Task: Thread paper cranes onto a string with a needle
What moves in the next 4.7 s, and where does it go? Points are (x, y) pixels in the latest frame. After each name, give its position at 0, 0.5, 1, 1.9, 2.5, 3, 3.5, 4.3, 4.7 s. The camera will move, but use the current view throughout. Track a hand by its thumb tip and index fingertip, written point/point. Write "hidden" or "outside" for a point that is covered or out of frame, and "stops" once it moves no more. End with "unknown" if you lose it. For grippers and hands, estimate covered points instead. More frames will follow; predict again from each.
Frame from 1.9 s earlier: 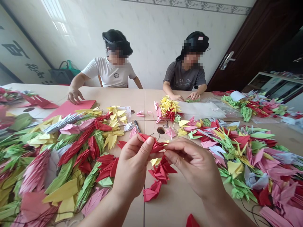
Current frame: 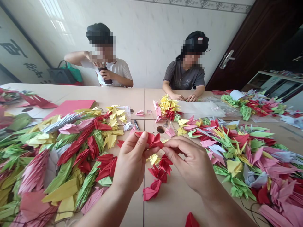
red paper cranes on a string: (155, 154) (150, 140) (158, 161) (161, 161) (164, 157) (163, 161) (166, 163) (171, 173) (174, 178)
thin metal needle: hidden hidden hidden (153, 128) (155, 129) (151, 125) (168, 139) (180, 133) (187, 130)
left hand: (150, 132)/(149, 137) (142, 131)/(144, 134) (149, 144)/(156, 156) (159, 148)/(161, 150) (162, 154)/(167, 151) (165, 153)/(163, 152) (169, 160)/(168, 162) (174, 169)/(170, 166) (177, 173)/(175, 172)
right hand: (167, 145)/(164, 151) (154, 180)/(156, 184) (159, 166)/(159, 169) (163, 154)/(175, 157) (163, 150)/(175, 152) (167, 150)/(175, 152) (174, 138)/(167, 145) (182, 129)/(178, 141) (195, 125)/(187, 129)

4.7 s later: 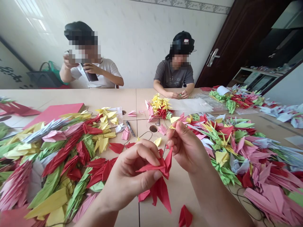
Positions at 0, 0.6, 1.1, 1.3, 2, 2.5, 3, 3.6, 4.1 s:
red paper cranes on a string: (160, 175) (153, 174) (159, 191) (165, 204) (187, 186) (178, 171) (169, 175) (166, 176) (171, 171)
thin metal needle: (172, 128) (205, 118) hidden hidden hidden hidden hidden hidden hidden
left hand: (163, 170)/(160, 169) (155, 164)/(149, 159) (161, 182)/(154, 174) (172, 196)/(165, 186) (186, 196)/(197, 187) (163, 184)/(166, 175) (150, 188)/(154, 169) (136, 188)/(136, 173) (126, 185)/(129, 171)
right hand: (178, 122)/(173, 127) (191, 119)/(186, 116) (166, 176)/(161, 171) (182, 172)/(178, 176) (194, 168)/(192, 169) (196, 152)/(189, 148) (191, 155)/(190, 155) (202, 162)/(205, 166) (214, 156)/(215, 157)

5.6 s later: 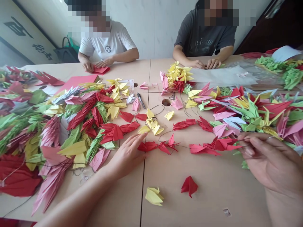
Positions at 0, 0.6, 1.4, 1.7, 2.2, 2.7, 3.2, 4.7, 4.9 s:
red paper cranes on a string: (189, 147) (189, 146) (190, 149) (195, 150) (198, 150) (204, 148) (203, 147) (191, 148) (189, 148)
left hand: (145, 151)/(146, 133) (144, 149)/(148, 134) (149, 149)/(155, 137) (158, 151)/(167, 140) (177, 170)/(181, 145) (184, 151)/(195, 140) (196, 160)/(199, 143) (181, 151)/(187, 148) (182, 153)/(190, 139)
right hand: (248, 138)/(246, 137) (252, 142)/(248, 140) (256, 142)/(252, 145) (251, 142)/(248, 145) (253, 142)/(247, 145) (265, 138)/(260, 143) (233, 139)/(230, 144) (231, 139)/(228, 145) (227, 139)/(223, 146)

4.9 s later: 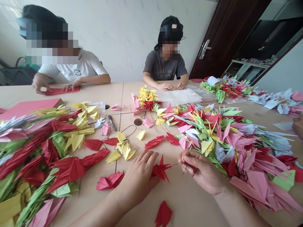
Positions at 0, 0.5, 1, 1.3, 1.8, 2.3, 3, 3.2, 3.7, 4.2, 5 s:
red paper cranes on a string: (159, 170) (126, 181) (147, 186) (144, 186) (142, 186) (143, 188) (121, 195) (120, 194) (129, 186) (129, 183) (116, 189)
thin metal needle: (185, 169) hidden hidden hidden hidden (168, 162) hidden hidden hidden hidden hidden
left hand: (156, 177)/(161, 159) (167, 175)/(167, 178) (150, 176)/(150, 184) (144, 175)/(144, 184) (142, 175)/(142, 184) (143, 174)/(143, 186) (125, 159)/(135, 167) (115, 170)/(134, 169) (121, 198)/(130, 159) (117, 213)/(135, 140) (115, 164)/(130, 139)
right hand: (184, 156)/(184, 162) (184, 159)/(184, 167) (180, 158)/(181, 164) (184, 155)/(183, 159) (183, 152)/(182, 153) (170, 160)/(167, 153) (131, 163)/(138, 167) (136, 160)/(141, 162) (137, 165)/(142, 170) (139, 163)/(141, 172) (144, 159)/(148, 168)

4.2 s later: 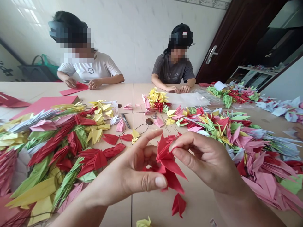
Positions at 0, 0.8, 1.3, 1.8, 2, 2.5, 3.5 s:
red paper cranes on a string: (166, 164) (156, 167) (162, 160) (157, 161) (159, 162) (154, 164) (159, 164)
left hand: (166, 181)/(163, 132) (154, 149)/(160, 131) (161, 176)/(164, 140) (158, 151)/(158, 143) (170, 171)/(165, 155) (168, 160)/(159, 169) (160, 167)/(162, 137)
right hand: (172, 149)/(175, 156) (178, 145)/(182, 153) (181, 142)/(185, 150) (181, 152)/(183, 154) (173, 156)/(176, 160) (166, 162)/(166, 159) (185, 152)/(185, 157)

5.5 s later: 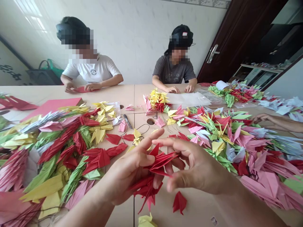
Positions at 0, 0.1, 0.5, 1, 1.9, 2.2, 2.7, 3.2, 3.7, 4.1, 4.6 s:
red paper cranes on a string: (156, 170) (155, 169) (162, 159) (165, 148) (161, 152) (163, 153) (162, 155) (158, 155) (154, 156) (151, 156) (149, 153)
left hand: (153, 156)/(160, 132) (155, 156)/(164, 132) (152, 146)/(168, 135) (168, 165)/(161, 139) (163, 162)/(161, 144) (166, 158)/(163, 141) (164, 156)/(162, 141) (167, 158)/(168, 151) (160, 150)/(161, 153) (160, 148)/(158, 150) (158, 148)/(162, 150)
right hand: (162, 189)/(152, 145) (161, 168)/(157, 162) (175, 141)/(174, 147) (189, 130)/(187, 138) (169, 146)/(171, 153) (170, 148)/(172, 155) (166, 153)/(168, 153) (167, 150)/(168, 158) (174, 143)/(180, 153) (175, 135)/(172, 132) (166, 151)/(154, 136)

